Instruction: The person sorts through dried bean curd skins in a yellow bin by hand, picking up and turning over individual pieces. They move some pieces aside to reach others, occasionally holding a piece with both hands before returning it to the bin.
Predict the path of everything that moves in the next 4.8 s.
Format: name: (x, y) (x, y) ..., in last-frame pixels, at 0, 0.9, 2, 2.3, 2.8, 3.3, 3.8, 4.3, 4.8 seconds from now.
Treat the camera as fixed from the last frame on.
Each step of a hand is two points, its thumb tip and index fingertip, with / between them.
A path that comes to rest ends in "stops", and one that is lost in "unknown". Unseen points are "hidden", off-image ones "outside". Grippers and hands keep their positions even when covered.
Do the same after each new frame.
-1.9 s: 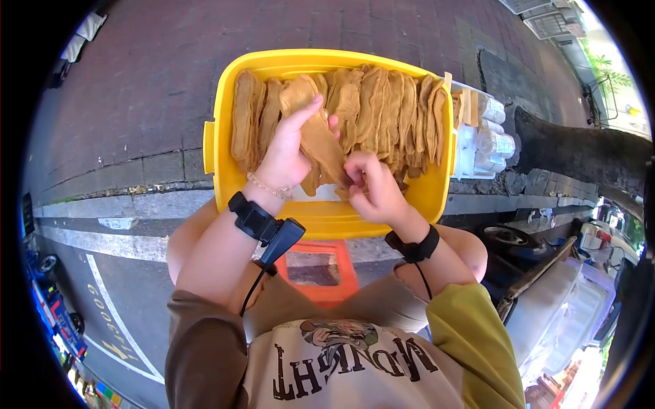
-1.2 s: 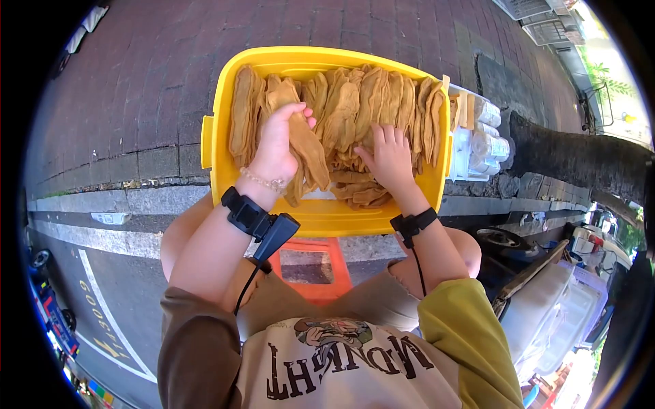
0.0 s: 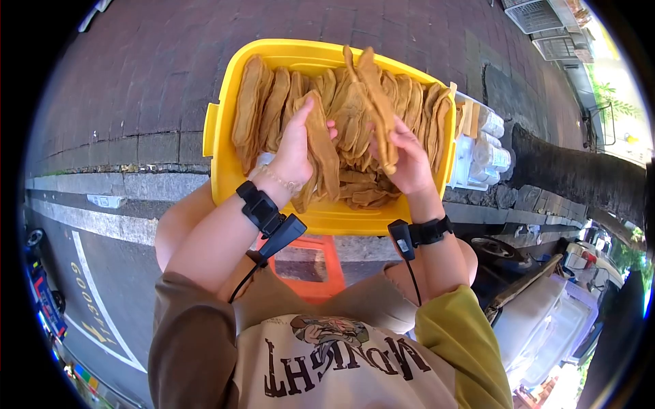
bundle of dried bean curd skins: (321, 148) (342, 137) (276, 90) (286, 98) (278, 87) (283, 98) (275, 101) (282, 90) (282, 90)
left hand: (311, 97)/(322, 107) (351, 118)/(355, 114) (150, 56)/(153, 44) (147, 67)/(162, 47) (146, 75)/(161, 62) (149, 77)/(159, 69) (138, 71)/(136, 72) (195, 56)/(200, 57) (312, 80)/(315, 79)
right hand: (394, 130)/(378, 106) (350, 155)/(347, 126) (262, 94)/(284, 91) (254, 97)/(281, 84) (270, 89)/(297, 75) (266, 92)/(265, 67) (260, 130)/(271, 102) (343, 162)/(348, 135) (392, 148)/(399, 151)

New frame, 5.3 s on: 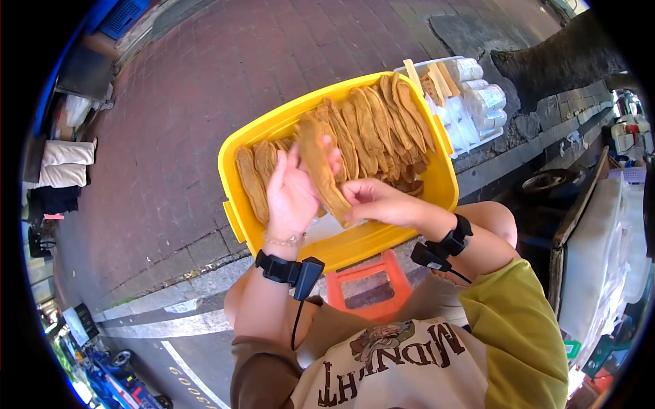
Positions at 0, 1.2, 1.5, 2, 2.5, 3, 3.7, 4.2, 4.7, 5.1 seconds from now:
bundle of dried bean curd skins: (321, 169) (317, 197) (279, 187) (279, 203) (296, 205) (293, 197) (299, 197) (297, 199) (292, 191) (293, 194)
left hand: (284, 149)/(317, 136) (289, 169)/(313, 166) (253, 168)/(285, 157) (242, 162)/(259, 167) (271, 167)/(288, 171) (280, 171)/(297, 172) (276, 161)/(290, 170) (279, 166)/(294, 173) (268, 172)/(293, 167) (281, 161)/(283, 165)
right hand: (347, 212)/(361, 206) (328, 176)/(305, 161) (337, 210)/(306, 211) (338, 192)/(318, 160) (369, 136)/(369, 120) (325, 218)/(316, 211) (369, 170)/(360, 141) (366, 162)/(357, 135) (326, 220)/(309, 210) (339, 192)/(327, 154)

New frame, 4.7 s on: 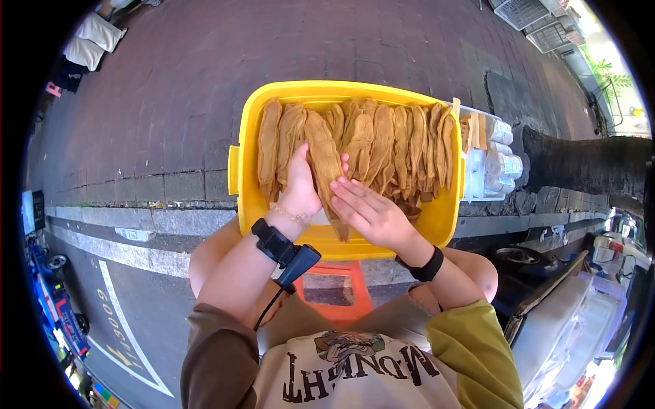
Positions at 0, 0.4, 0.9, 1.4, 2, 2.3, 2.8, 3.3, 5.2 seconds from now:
bundle of dried bean curd skins: (325, 169) (325, 171) (323, 177) (330, 178) (316, 164) (326, 168) (334, 174) (324, 170) (303, 142)
left hand: (305, 138)/(333, 145) (330, 134)/(328, 139) (329, 141)/(330, 149) (329, 143)/(337, 153) (295, 129)/(325, 140) (327, 138)/(333, 145) (352, 161)/(346, 155) (337, 166)/(333, 150) (331, 142)/(335, 136)
right hand: (349, 212)/(340, 195) (367, 190)/(378, 151) (375, 179)/(373, 152) (435, 138)/(428, 142) (345, 211)/(326, 195) (346, 194)/(359, 155) (329, 204)/(349, 164) (327, 210)/(336, 169) (304, 128)/(300, 111)

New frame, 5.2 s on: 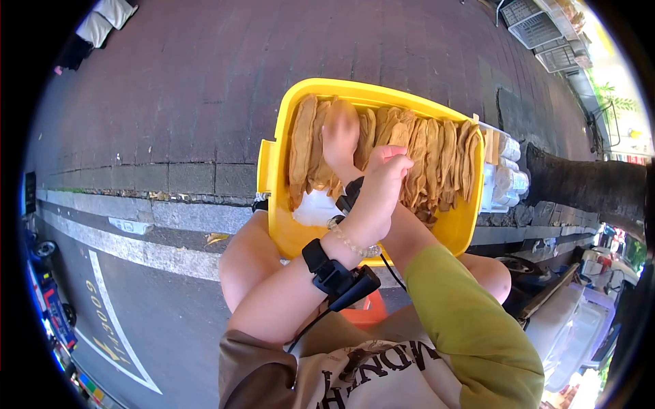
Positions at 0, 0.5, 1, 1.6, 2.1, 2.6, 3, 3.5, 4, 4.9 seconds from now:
bundle of dried bean curd skins: hidden hidden hidden hidden hidden (434, 168) (427, 168) (428, 172) (367, 176) (362, 153)
left hand: (409, 155)/(406, 149) (411, 159)/(408, 152) (423, 160)/(422, 154) (392, 142)/(392, 138) (386, 147)/(387, 145) (403, 169)/(397, 150) (411, 163)/(418, 170) (392, 153)/(395, 156) (379, 152)/(380, 149) (374, 164)/(366, 157)
right hand: (336, 129)/(336, 111) (328, 117)/(332, 116) (323, 117)/(331, 114) (337, 127)/(349, 121) (433, 198)/(429, 193) (433, 180)/(433, 171) (424, 178)/(427, 166) (430, 175)/(429, 169) (415, 200)/(411, 186) (410, 204)/(408, 191)

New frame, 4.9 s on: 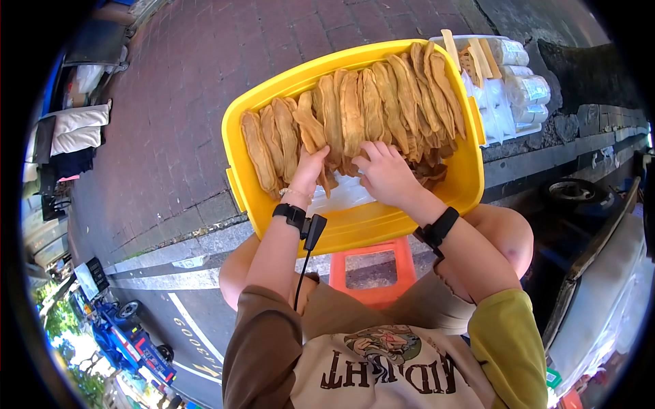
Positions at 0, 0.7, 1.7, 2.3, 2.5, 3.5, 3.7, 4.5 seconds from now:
bundle of dried bean curd skins: (312, 138) (328, 145) (348, 158) (371, 145) (370, 145) (375, 154) (381, 146) (425, 99)
dried bean curd skin strips: hidden (315, 114) (315, 114) (315, 114) (315, 114) (314, 128) (317, 122) (515, 151)
left hand: (326, 143)/(321, 138) (307, 125)/(335, 114) (336, 132)/(338, 123) (307, 139)/(319, 138) (313, 144)/(309, 145) (329, 135)/(322, 133) (333, 136)/(326, 124) (375, 166)/(366, 134)
right hand: (368, 173)/(360, 160) (360, 133)/(341, 132) (342, 164)/(344, 134) (364, 142)/(362, 123) (362, 143)/(360, 124) (368, 144)/(361, 133) (373, 138)/(367, 126) (409, 100)/(406, 80)

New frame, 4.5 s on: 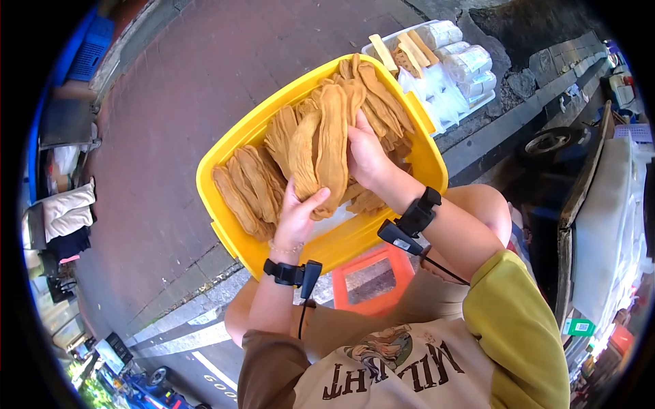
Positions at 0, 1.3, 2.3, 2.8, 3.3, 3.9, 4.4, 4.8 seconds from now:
bundle of dried bean curd skins: (352, 112) (336, 153) (282, 188) (282, 196) (273, 204) (251, 224) (276, 226) (285, 230)
dried bean curd skin strips: (319, 151) (296, 169) (202, 223) (174, 255) (154, 283) (222, 259) (262, 245) (274, 245)
left hand: (326, 187)/(313, 161) (321, 200)/(321, 157) (301, 176)/(281, 161) (274, 172)/(279, 154) (278, 179)/(271, 179) (298, 224)/(294, 227) (321, 234)/(316, 238) (328, 239)/(323, 243)
right hand: (336, 119)/(331, 101) (329, 139)/(331, 125) (298, 200)/(296, 171) (294, 211)/(285, 171) (305, 216)/(285, 175) unknown

